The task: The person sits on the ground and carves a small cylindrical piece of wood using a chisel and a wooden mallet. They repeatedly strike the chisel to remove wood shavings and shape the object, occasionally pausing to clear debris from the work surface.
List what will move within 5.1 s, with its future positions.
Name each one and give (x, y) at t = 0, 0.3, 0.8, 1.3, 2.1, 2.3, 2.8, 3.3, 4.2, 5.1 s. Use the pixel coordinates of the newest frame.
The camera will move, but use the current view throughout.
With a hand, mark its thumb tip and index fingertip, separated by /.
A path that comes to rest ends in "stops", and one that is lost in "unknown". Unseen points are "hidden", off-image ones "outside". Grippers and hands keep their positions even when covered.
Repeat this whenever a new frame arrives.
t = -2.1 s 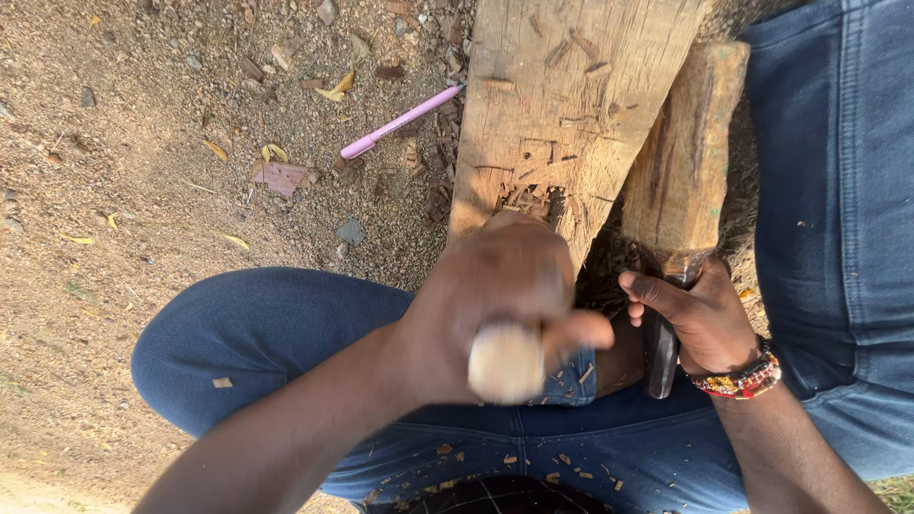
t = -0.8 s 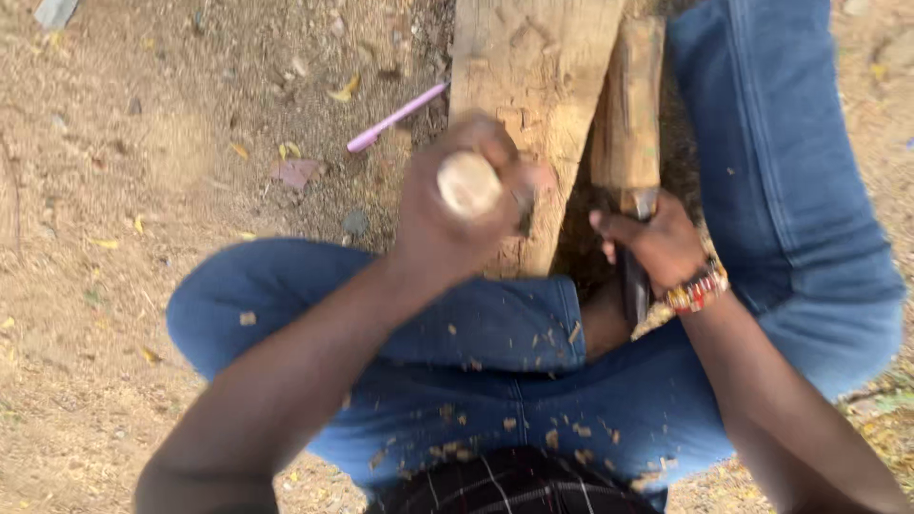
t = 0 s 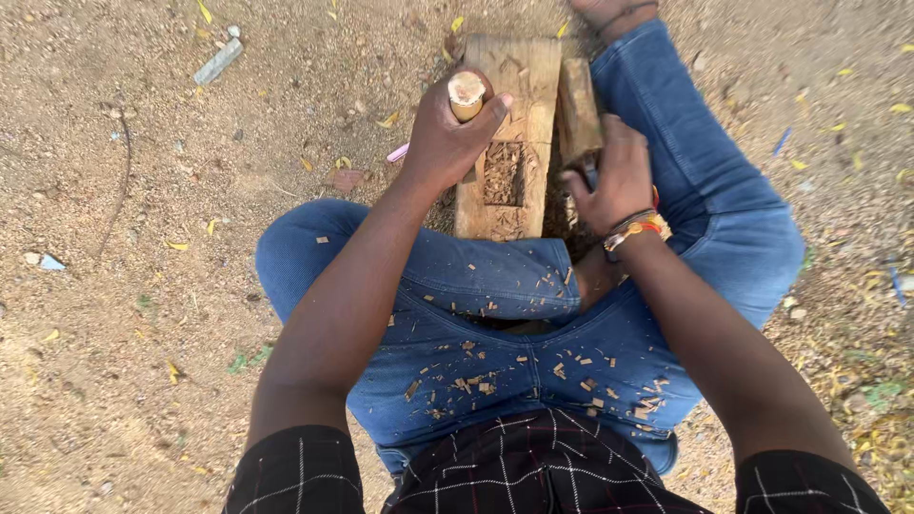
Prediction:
wooden-handled chisel: (466, 111) (470, 107) (458, 103) (500, 119) (536, 81) (538, 83) (543, 104) (558, 136) hidden (508, 91)
wooden mallet: (580, 128) (589, 163) (589, 163) (596, 146) (587, 152) (587, 152) (641, 119) (876, 254) (697, 227) (749, 217)
left hand: (507, 102)/(490, 110) (507, 101)/(492, 94) (490, 79)/(468, 97) (548, 122)/(511, 113) (583, 82)/(565, 76) (585, 80)/(563, 79) (576, 100)/(571, 75) (596, 130)/(579, 133) (588, 148)/(591, 112) (544, 87)/(538, 94)
right hand: (567, 176)/(609, 119) (493, 226)/(491, 152) (500, 224)/(500, 155) (587, 221)/(625, 182) (594, 209)/(630, 185) (595, 207)/(631, 182) (614, 180)/(621, 162) (709, 167)/(746, 160) (691, 193)/(712, 180) (673, 229)/(711, 221)

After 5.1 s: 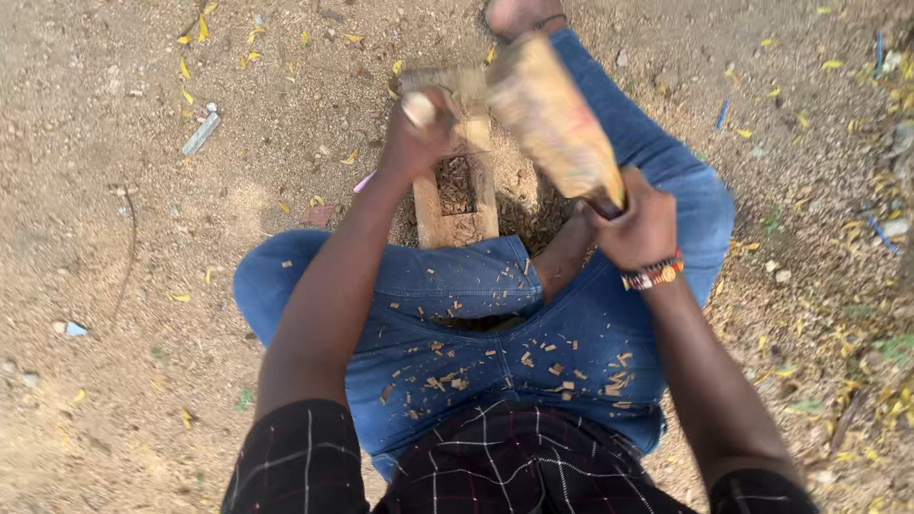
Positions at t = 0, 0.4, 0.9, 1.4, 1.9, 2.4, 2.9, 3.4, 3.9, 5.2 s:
wooden-handled chisel: (424, 117) (451, 155) (413, 109) (426, 129) (440, 151) (425, 137) (432, 163) (439, 189) (416, 155) (421, 156)
wooden mallet: (560, 128) (760, 98) (636, 118) (505, 149) (808, 95) (566, 121) (530, 170) (760, 98) (582, 131) (509, 125)
left hand: (453, 108)/(450, 115) (475, 147)/(460, 147) (435, 94)/(435, 103) (486, 164)/(486, 149) (468, 145)/(455, 151) (453, 142)/(447, 145) (491, 184)/(479, 181) (465, 186)/(460, 189) (442, 149)/(435, 152) (444, 147)/(437, 149)
right hand: (584, 198)/(613, 183) (631, 120)/(641, 117) (590, 197)/(610, 184) (576, 185)/(587, 160) (661, 143)/(680, 142) (566, 210)/(592, 185) (578, 200)/(594, 181) (609, 169)/(623, 179) (568, 204)/(590, 191) (560, 192)/(574, 172)

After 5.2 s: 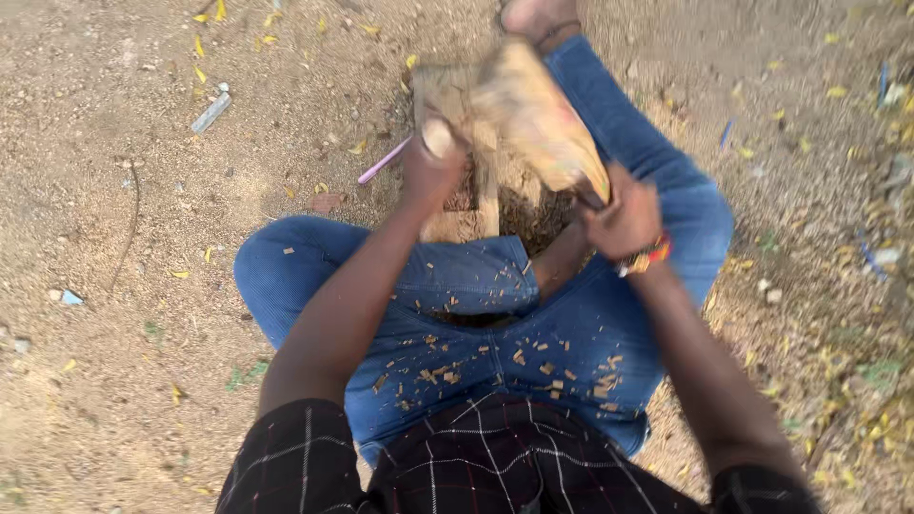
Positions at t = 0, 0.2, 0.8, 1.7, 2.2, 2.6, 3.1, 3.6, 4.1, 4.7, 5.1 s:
wooden-handled chisel: (440, 146) (396, 114) (456, 126) (459, 130) (447, 124) (449, 132) (439, 124) (432, 117) (439, 119) (459, 110) (509, 124)
wooden mallet: (547, 128) (597, 125) (570, 124) (518, 141) (518, 144) (517, 141) (517, 140) (501, 133) stops
left hand: (465, 140)/(457, 141) (412, 80)/(402, 76) (488, 122)/(472, 110) (501, 123)/(476, 135) (486, 102)/(465, 123) (489, 112)/(469, 132) (471, 102)/(449, 117) (461, 96)/(439, 110) (466, 103)/(443, 113) (477, 123)/(459, 96) (465, 157)/(463, 150)
right hand: (577, 200)/(594, 182) (587, 204)/(607, 185) (550, 214)/(556, 209) (524, 210)/(533, 213) (523, 209)/(532, 211) (522, 208)/(531, 210) (547, 212)/(567, 178) (465, 221)/(471, 182) (470, 222)/(468, 187) (494, 180)/(486, 167) (527, 161)/(526, 145)

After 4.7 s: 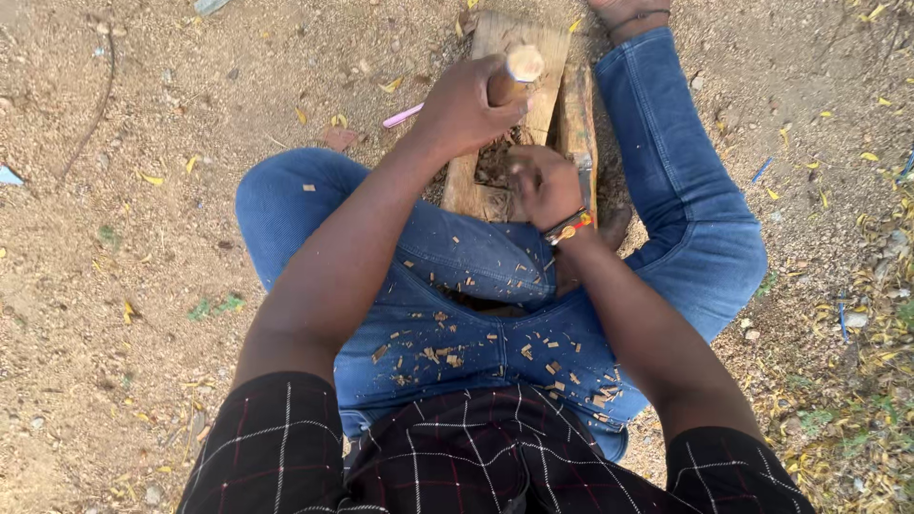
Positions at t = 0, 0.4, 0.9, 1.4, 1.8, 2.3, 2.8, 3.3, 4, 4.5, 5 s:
wooden-handled chisel: (507, 84) (548, 108) (519, 157) (525, 196) (534, 195) (535, 181) (543, 201) (549, 200) (550, 201) (550, 201) (550, 170)
left hand: (525, 105)/(509, 67) (491, 135)/(490, 125) (505, 170)/(500, 167) (497, 153)/(501, 160) (508, 120)/(508, 130) (502, 159)/(505, 162) (490, 196)/(483, 191) (501, 193)/(487, 198) (498, 195)/(485, 200) (501, 195)/(490, 197) (502, 159)/(489, 167)
right hand: (521, 169)/(516, 152) (553, 151)/(556, 132) (529, 186)/(524, 153) (528, 195)/(522, 151) (526, 189)/(527, 126) (534, 201)/(506, 145) (540, 211)/(507, 176) (540, 211)/(507, 180) (547, 217)/(503, 179) (551, 216)/(506, 182) (545, 186)/(500, 149)

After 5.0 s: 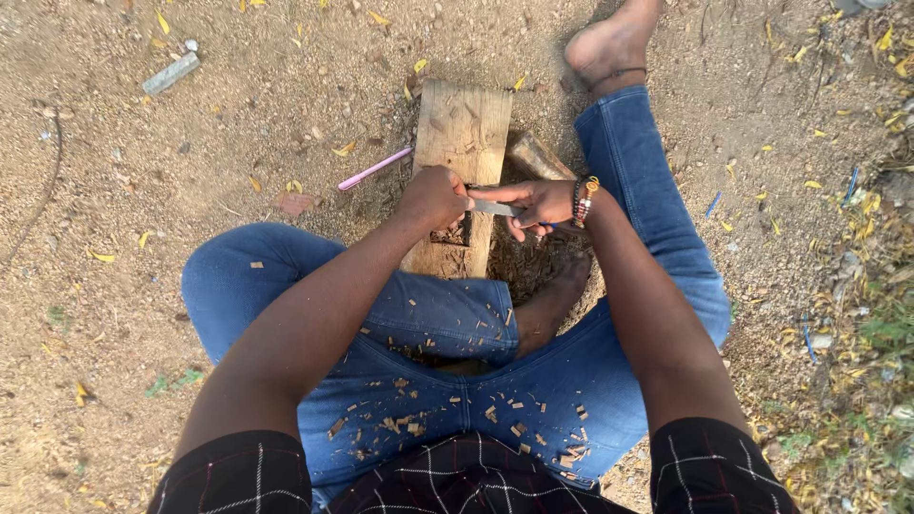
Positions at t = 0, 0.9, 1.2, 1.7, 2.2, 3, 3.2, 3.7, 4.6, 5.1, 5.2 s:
wooden-handled chisel: (520, 214) (515, 207) (515, 205) (514, 205) (522, 196) (495, 198) (436, 154) (458, 160) (465, 180) stops
wooden mallet: (544, 163) (544, 163) (544, 163) (544, 163) (544, 163) (544, 163) (544, 163) (542, 165) (602, 132) (549, 125) (545, 126)
left hand: (473, 204)/(461, 211) (470, 200)/(462, 203) (470, 201)/(461, 203) (470, 198)/(462, 195) (471, 198)/(463, 201) (523, 216)/(529, 197) (486, 157)/(466, 159) (492, 172)/(478, 165) (505, 180)/(482, 181) stops
right hand: (515, 230)/(470, 194) (517, 222)/(468, 189) (516, 222)/(468, 188) (514, 222)/(469, 189) (522, 214)/(472, 178) (551, 170)/(512, 148) (559, 182)/(583, 146) (553, 193)/(564, 165) (635, 128)/(597, 125) (545, 159)/(546, 151) (539, 163)/(542, 157)

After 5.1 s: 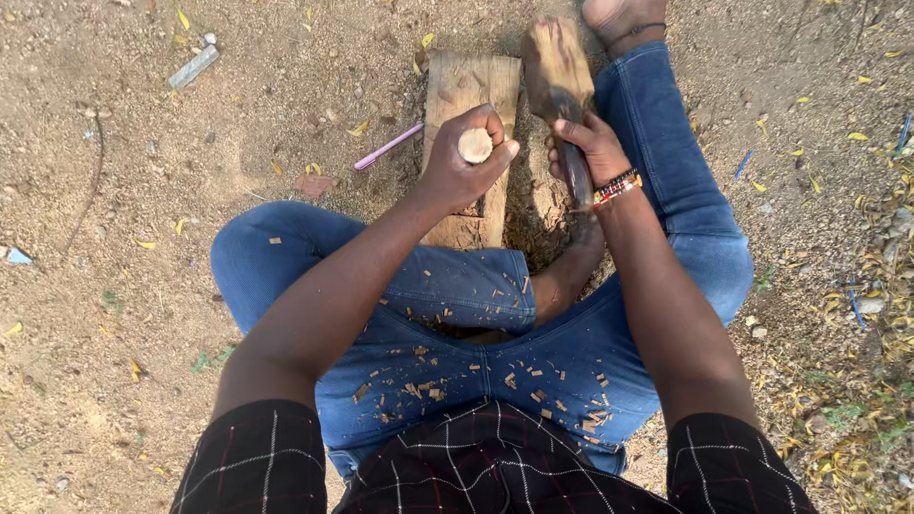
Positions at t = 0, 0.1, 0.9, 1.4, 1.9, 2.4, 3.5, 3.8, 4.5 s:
wooden-handled chisel: (474, 151) (473, 152) (473, 150) (475, 151) (477, 147) (494, 142) (508, 136) (516, 135) (502, 136)
wooden mallet: (563, 94) (559, 97) (556, 99) (554, 98) (554, 98) (566, 88) (584, 116) outside (635, 144)
left hand: (514, 148)/(493, 151) (514, 148)/(492, 151) (514, 144)/(493, 150) (515, 145)/(494, 152) (516, 140)/(499, 148) (530, 141)/(512, 142) (529, 146)/(529, 108) (545, 146)/(538, 111) (530, 140)/(517, 138)
right hand: (560, 128)/(562, 122) (555, 135)/(559, 129) (544, 158)/(554, 148) (542, 157)/(553, 146) (541, 158)/(554, 147) (550, 149)/(558, 141) (605, 199)/(632, 195) (832, 106)/(857, 95) (582, 200)/(584, 200)

